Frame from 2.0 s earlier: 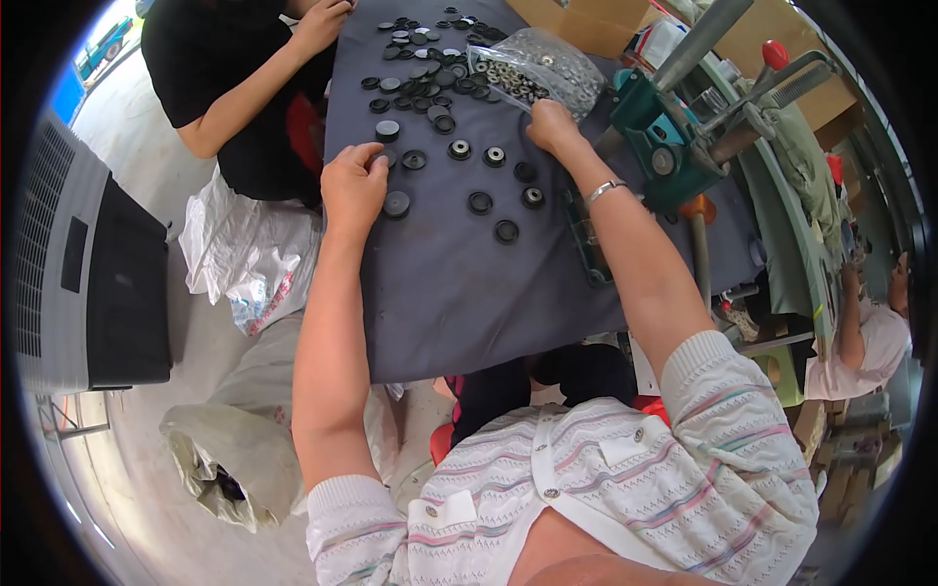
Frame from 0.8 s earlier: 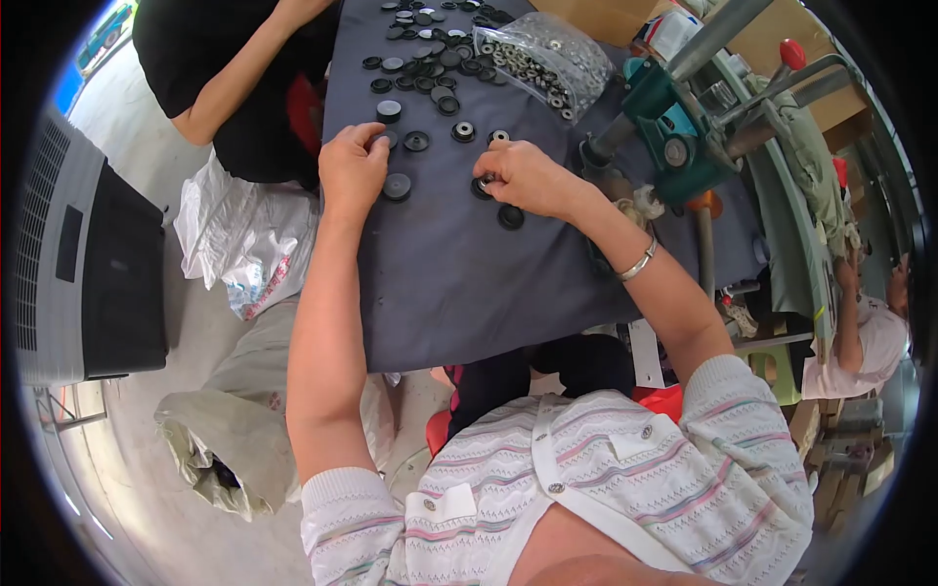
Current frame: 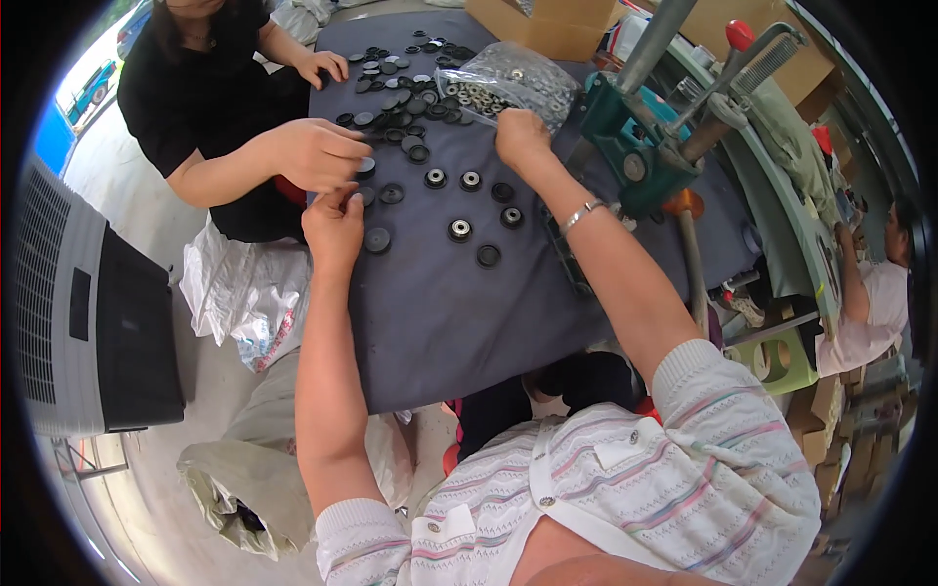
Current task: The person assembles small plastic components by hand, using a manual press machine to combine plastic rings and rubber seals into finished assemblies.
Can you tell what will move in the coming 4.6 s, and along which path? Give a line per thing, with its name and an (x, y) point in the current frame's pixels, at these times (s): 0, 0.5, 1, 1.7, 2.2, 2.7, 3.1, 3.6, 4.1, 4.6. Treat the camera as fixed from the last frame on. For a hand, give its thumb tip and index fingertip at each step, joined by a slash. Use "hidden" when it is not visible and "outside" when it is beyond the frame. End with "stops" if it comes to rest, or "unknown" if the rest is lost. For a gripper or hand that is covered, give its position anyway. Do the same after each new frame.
small metal bearing: hidden hidden (481, 156) (493, 247) stops
black plastic ring shell: hidden hidden hidden hidden hidden (447, 150) (470, 165) stops
small metal bearing: hidden hidden hidden hidden hidden hidden hidden (474, 133) (471, 160) (473, 157)
right hand: (509, 131)/(508, 127) (517, 129)/(517, 124) (491, 165)/(490, 154) (497, 255)/(489, 242) (446, 150)/(442, 139) (447, 158)/(447, 147) (525, 113)/(526, 113) (476, 141)/(478, 129) (475, 166)/(468, 154) (475, 165)/(471, 152)

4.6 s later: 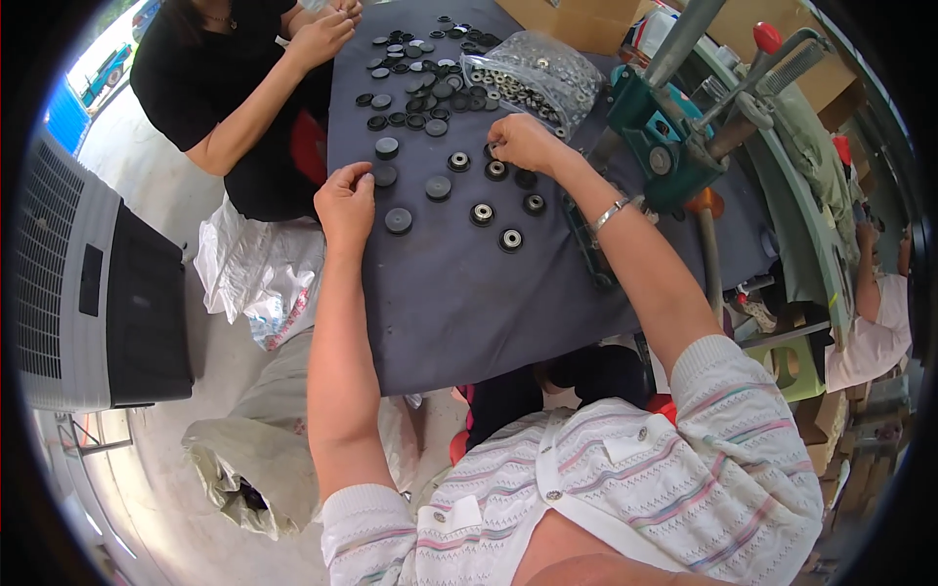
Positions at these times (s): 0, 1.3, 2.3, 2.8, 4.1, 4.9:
right hand: (496, 153)/(491, 141) (433, 139)/(435, 123) (482, 107)/(476, 96) (473, 129)/(473, 129) (537, 113)/(534, 107) (772, 160)/(766, 145)

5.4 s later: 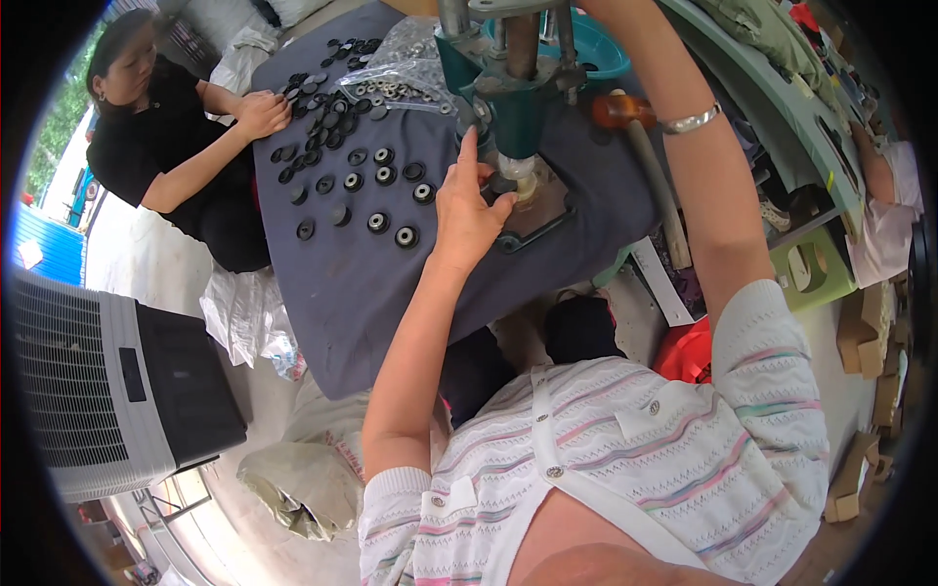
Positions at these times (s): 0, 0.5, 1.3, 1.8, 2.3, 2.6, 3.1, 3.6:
press lever with red knob: hidden hidden (700, 234) outside outside outside hidden hidden
grey-topped plastic wheel: (498, 186) (502, 190) (506, 183) (459, 187) hidden hidden hidden hidden
grey-topped plastic wheel: (305, 230) (305, 230) (305, 230) (305, 230) (305, 230) (305, 230) (387, 223) (506, 188)
left hand: (508, 200)/(469, 132) (519, 196)/(472, 133) (522, 197)/(477, 131) (468, 195)/(440, 160) (258, 489)/(251, 494) (311, 283)/(289, 269) (408, 228)/(364, 182) (523, 195)/(480, 131)
right hand: outside outside (727, 229)/(701, 226) outside unknown

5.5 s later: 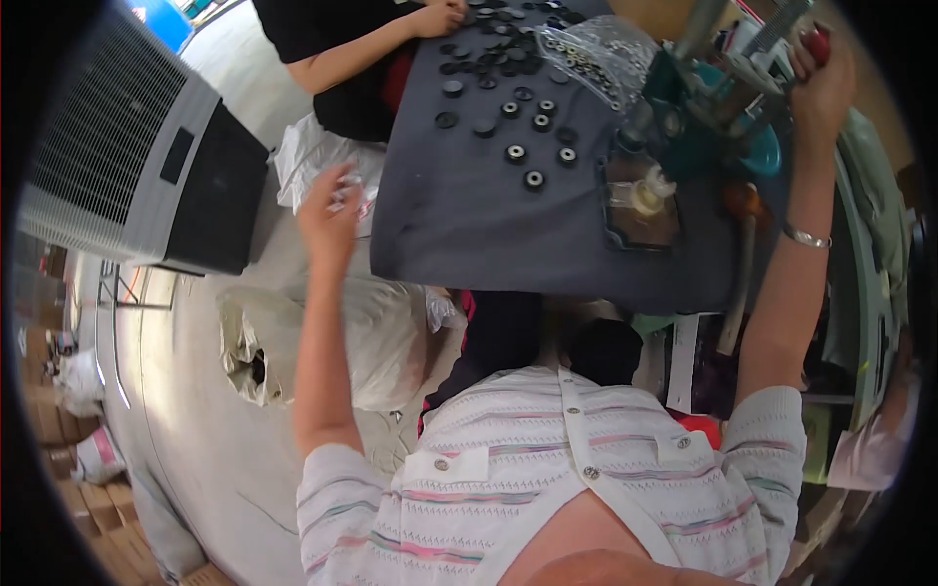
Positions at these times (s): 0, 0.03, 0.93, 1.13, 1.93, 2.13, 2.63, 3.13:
press lever with red knob: (816, 47) (819, 47) hidden hidden (771, 307) (829, 267) (822, 139) (792, 45)
grey-topped plastic wheel: (485, 127) (485, 127) (627, 191) (637, 200) (637, 191) (637, 189) hidden hidden
left hand: (358, 187)/(348, 165) (387, 176)/(378, 151) (619, 210)/(632, 142) (639, 213)/(648, 143) (639, 210)/(642, 138) (636, 205)/(635, 141) (240, 294)/(235, 292) (395, 175)/(391, 156)

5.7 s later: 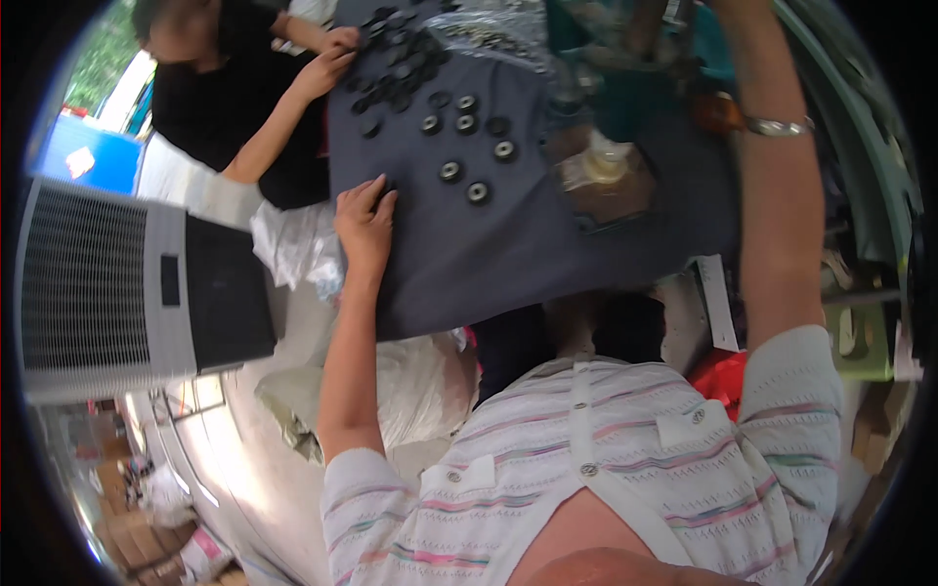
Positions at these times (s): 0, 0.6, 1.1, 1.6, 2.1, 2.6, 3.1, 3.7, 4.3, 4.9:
press lever with red knob: hidden hidden (826, 225) (831, 205) hidden hidden hidden hidden hidden hidden
black plastic ring shell: (440, 100) (440, 100) (440, 100) (440, 100) (440, 100) (440, 100) (434, 90) (394, 145) (425, 121) (427, 121)
black plastic wheel: (381, 198) (583, 165) (583, 161) (584, 157) hidden hidden hidden hidden hidden hidden
left hand: (394, 196)/(383, 175) (602, 175)/(572, 100) (597, 176)/(566, 98) (602, 171)/(573, 97) (277, 343)/(269, 339) (354, 176)/(348, 156) (426, 97)/(425, 87) (398, 156)/(393, 135) (429, 130)/(424, 113) (430, 131)/(425, 115)

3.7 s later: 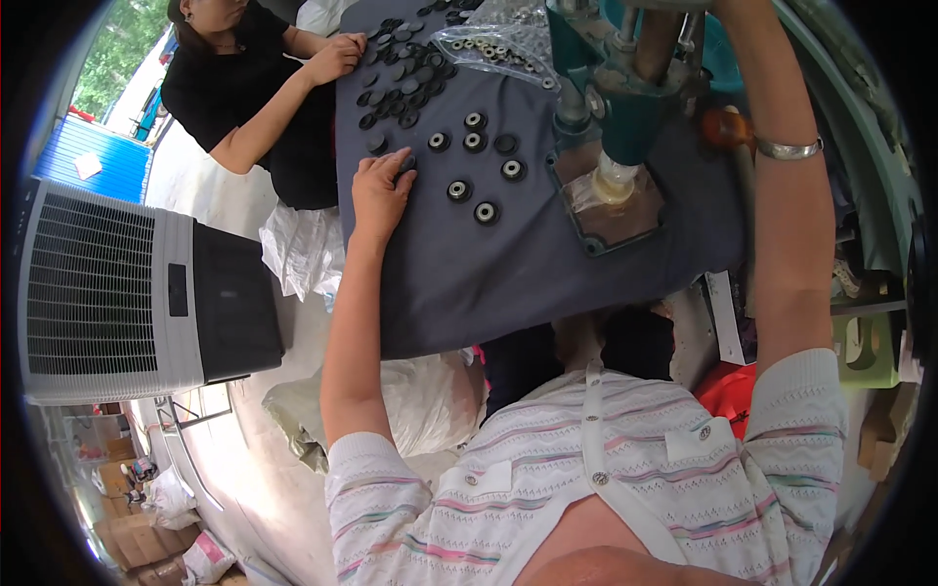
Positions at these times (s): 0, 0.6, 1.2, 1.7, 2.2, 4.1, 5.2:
black plastic ring shell: (406, 161) (437, 137) (438, 137) (444, 135) (603, 183) hidden hidden
black wheel with metal bearing: (438, 141) (439, 140) (441, 139) (447, 138) (609, 187) hidden hidden
grey-topped plastic wheel: (377, 144) (377, 144) (377, 144) (377, 144) (377, 144) (377, 144) (600, 187)
left hand: (409, 171)/(404, 149) (441, 144)/(436, 127) (442, 146)/(437, 129) (447, 150)/(441, 133) (609, 196)/(603, 131) (290, 435)/(288, 437) (607, 202)/(586, 127)

